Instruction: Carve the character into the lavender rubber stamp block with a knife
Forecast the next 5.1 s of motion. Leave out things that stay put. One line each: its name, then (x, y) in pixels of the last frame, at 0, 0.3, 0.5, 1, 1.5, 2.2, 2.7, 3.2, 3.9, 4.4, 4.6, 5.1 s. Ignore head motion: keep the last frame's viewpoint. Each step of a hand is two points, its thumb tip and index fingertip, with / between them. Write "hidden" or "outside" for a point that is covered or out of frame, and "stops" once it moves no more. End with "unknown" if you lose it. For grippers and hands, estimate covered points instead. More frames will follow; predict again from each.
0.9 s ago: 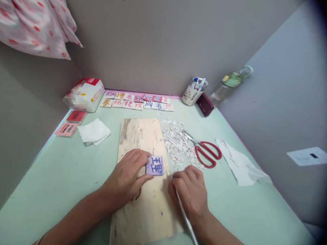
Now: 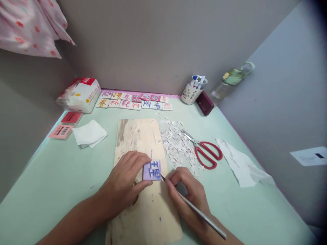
silver craft knife: (193, 207) (185, 213) (176, 217) (187, 213) (180, 214) (179, 212) (181, 211) (183, 213) (205, 204) (192, 206) stops
left hand: (149, 177)/(152, 164) (150, 178)/(151, 166) (150, 178)/(151, 167) (148, 178)/(150, 167) (151, 178)/(150, 168) (149, 178)/(150, 167) (148, 178)/(151, 167) (151, 175)/(162, 171) (154, 174)/(158, 180) (152, 176)/(156, 184) (149, 179)/(152, 188) (146, 184)/(149, 191)
right hand: (171, 179)/(174, 192) (170, 180)/(170, 196) (169, 184)/(168, 201) (170, 181)/(172, 197) (166, 180)/(167, 196) (167, 180)/(168, 197) (168, 181)/(170, 198) (170, 180)/(172, 198) (180, 178)/(186, 191) (170, 183)/(175, 196) (169, 184)/(174, 196) (168, 185)/(173, 198)

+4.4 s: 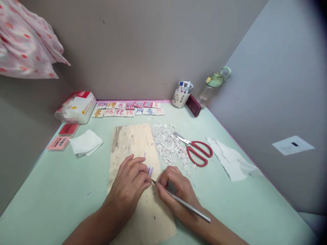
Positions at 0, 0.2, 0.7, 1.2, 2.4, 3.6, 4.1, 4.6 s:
lavender rubber stamp block: (149, 171) (147, 173) (145, 174) (144, 173) (141, 178) (149, 182) stops
silver craft knife: (181, 201) (180, 202) (180, 202) (177, 204) (177, 201) (183, 207) (178, 206) (178, 208)
left hand: (145, 177)/(149, 184) (142, 180)/(146, 189) (140, 185)/(143, 192) (140, 184)/(146, 190) (132, 183)/(142, 165) (141, 192)/(147, 169) (138, 193)/(144, 169) (139, 190)/(144, 170)
right hand: (161, 182)/(166, 193) (161, 183)/(165, 193) (159, 184)/(164, 195) (157, 186)/(161, 195) (156, 185)/(162, 195) (157, 186)/(164, 197) (153, 185)/(159, 197) (154, 186)/(161, 199)

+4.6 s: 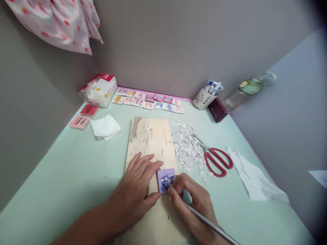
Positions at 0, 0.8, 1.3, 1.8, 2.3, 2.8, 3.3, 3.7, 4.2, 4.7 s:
lavender rubber stamp block: (166, 180) (166, 180) (166, 180) (166, 180) (166, 180) (166, 180) (166, 180) (166, 180) (164, 180) (160, 179)
silver craft knife: (201, 217) (200, 218) (199, 220) (201, 222) (201, 224) (197, 224) (196, 224) (198, 226) (198, 227) (200, 218)
left hand: (154, 186)/(164, 168) (154, 187)/(163, 169) (154, 188)/(163, 169) (155, 188)/(163, 169) (157, 185)/(162, 172) (154, 174)/(162, 174) (154, 174)/(161, 174) (154, 174)/(161, 174) (152, 177)/(159, 172) (150, 183)/(161, 166)
right hand: (173, 186)/(181, 203) (173, 185)/(178, 200) (172, 186)/(177, 200) (172, 188)/(178, 202) (173, 190)/(178, 204) (173, 192)/(178, 206) (173, 193)/(179, 209) (174, 197)/(180, 212) (174, 197)/(178, 212) (173, 193)/(182, 208)

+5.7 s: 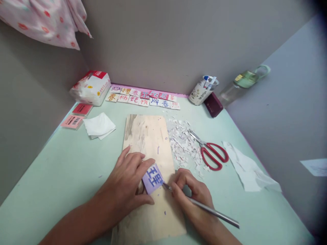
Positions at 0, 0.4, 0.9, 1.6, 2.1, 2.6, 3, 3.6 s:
lavender rubber stamp block: (153, 179) (151, 182) (151, 182) (151, 183) (151, 183) (151, 183) (151, 183) (149, 186)
silver craft knife: (201, 205) (200, 214) (198, 217) (195, 219) (189, 221) (185, 222) (184, 224) (192, 218)
left hand: (150, 198)/(155, 166) (146, 193)/(154, 170) (146, 193)/(153, 171) (147, 191)/(153, 172) (146, 194)/(152, 172) (146, 194)/(152, 172) (147, 194)/(152, 172) (153, 206)/(144, 178)
right hand: (174, 181)/(183, 197) (172, 184)/(181, 198) (172, 185)/(179, 201) (171, 188)/(179, 204) (169, 192)/(177, 207) (168, 194)/(176, 210) (167, 196)/(175, 211) (169, 188)/(178, 206)

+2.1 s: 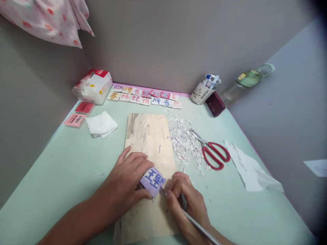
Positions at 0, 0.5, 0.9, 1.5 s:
left hand: (148, 192)/(153, 171) (148, 192)/(154, 171) (149, 192)/(154, 170) (155, 204)/(146, 176)

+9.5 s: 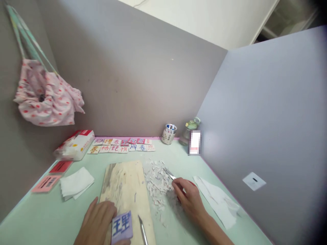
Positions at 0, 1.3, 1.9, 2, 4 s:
lavender rubber stamp block: (122, 227) (122, 223) (123, 225) (123, 224) (112, 202)
left hand: (125, 238)/(116, 218) (126, 229)/(116, 224) (128, 232)/(118, 220) (127, 233)/(118, 219) (108, 210)/(102, 196)
right hand: (174, 182)/(173, 188) (168, 194)/(163, 193) (169, 192)/(166, 189) (171, 189)/(168, 186) unknown

